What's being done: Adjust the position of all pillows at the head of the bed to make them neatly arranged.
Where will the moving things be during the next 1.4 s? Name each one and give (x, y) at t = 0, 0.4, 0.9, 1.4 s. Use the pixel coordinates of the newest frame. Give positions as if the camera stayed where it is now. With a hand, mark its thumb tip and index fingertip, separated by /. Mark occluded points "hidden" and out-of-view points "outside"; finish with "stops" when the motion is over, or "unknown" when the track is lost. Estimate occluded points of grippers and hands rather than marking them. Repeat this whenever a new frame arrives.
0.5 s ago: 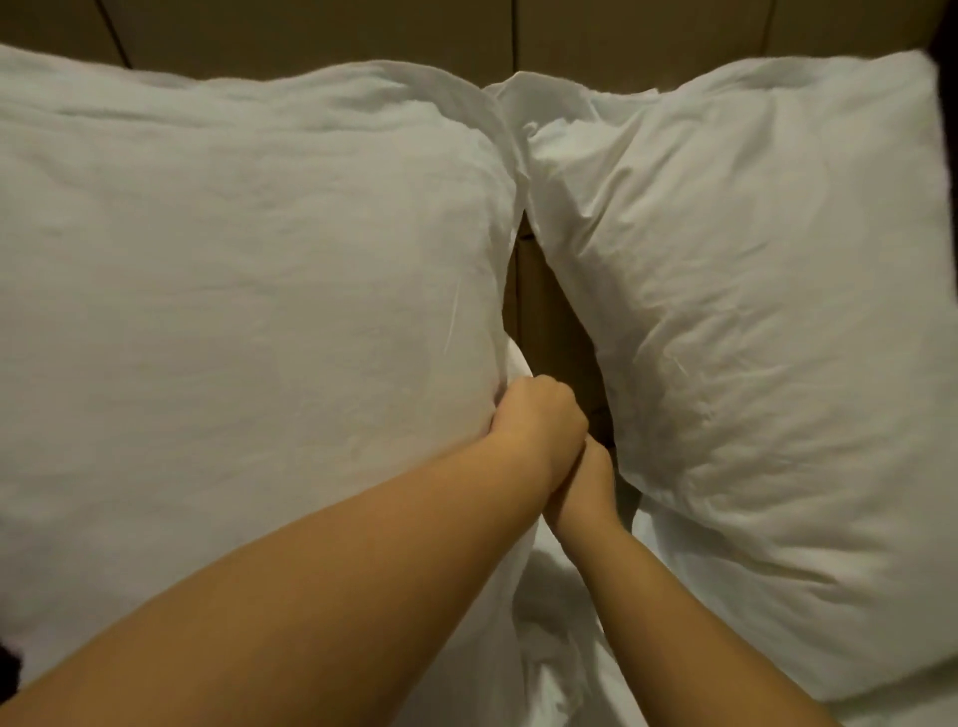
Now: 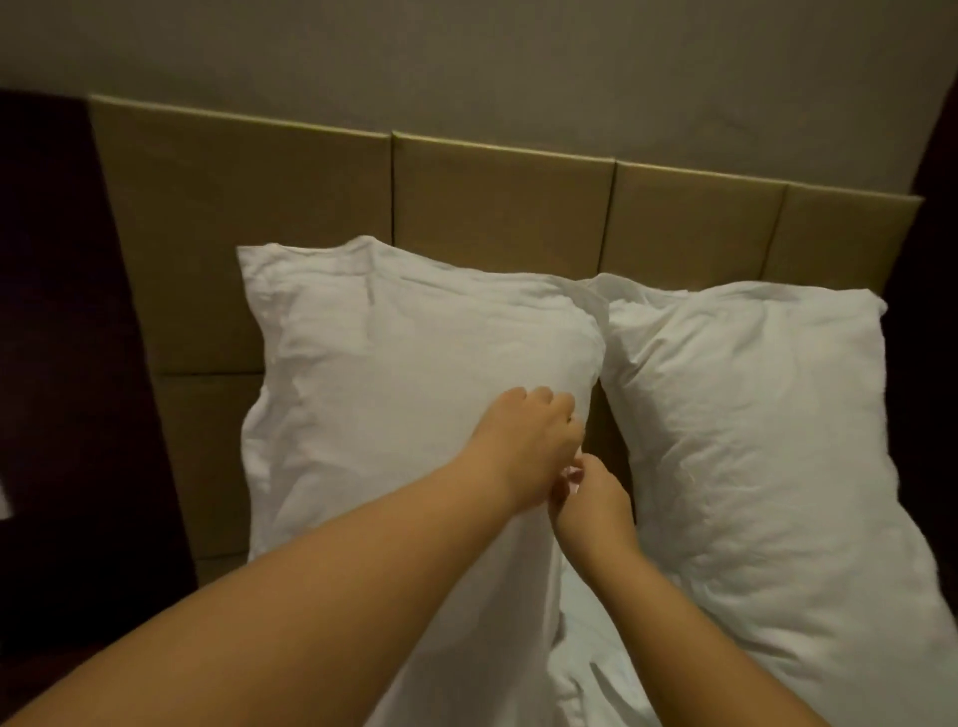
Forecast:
white pillow: (412, 465) (393, 478) (386, 421) (306, 375)
left hand: (556, 450)/(559, 430) (393, 367)/(384, 363) (348, 275)/(351, 268) (237, 217)/(245, 213)
right hand: (556, 472)/(549, 470) (470, 356)/(479, 339) (411, 286)/(410, 297) (332, 248)/(336, 250)

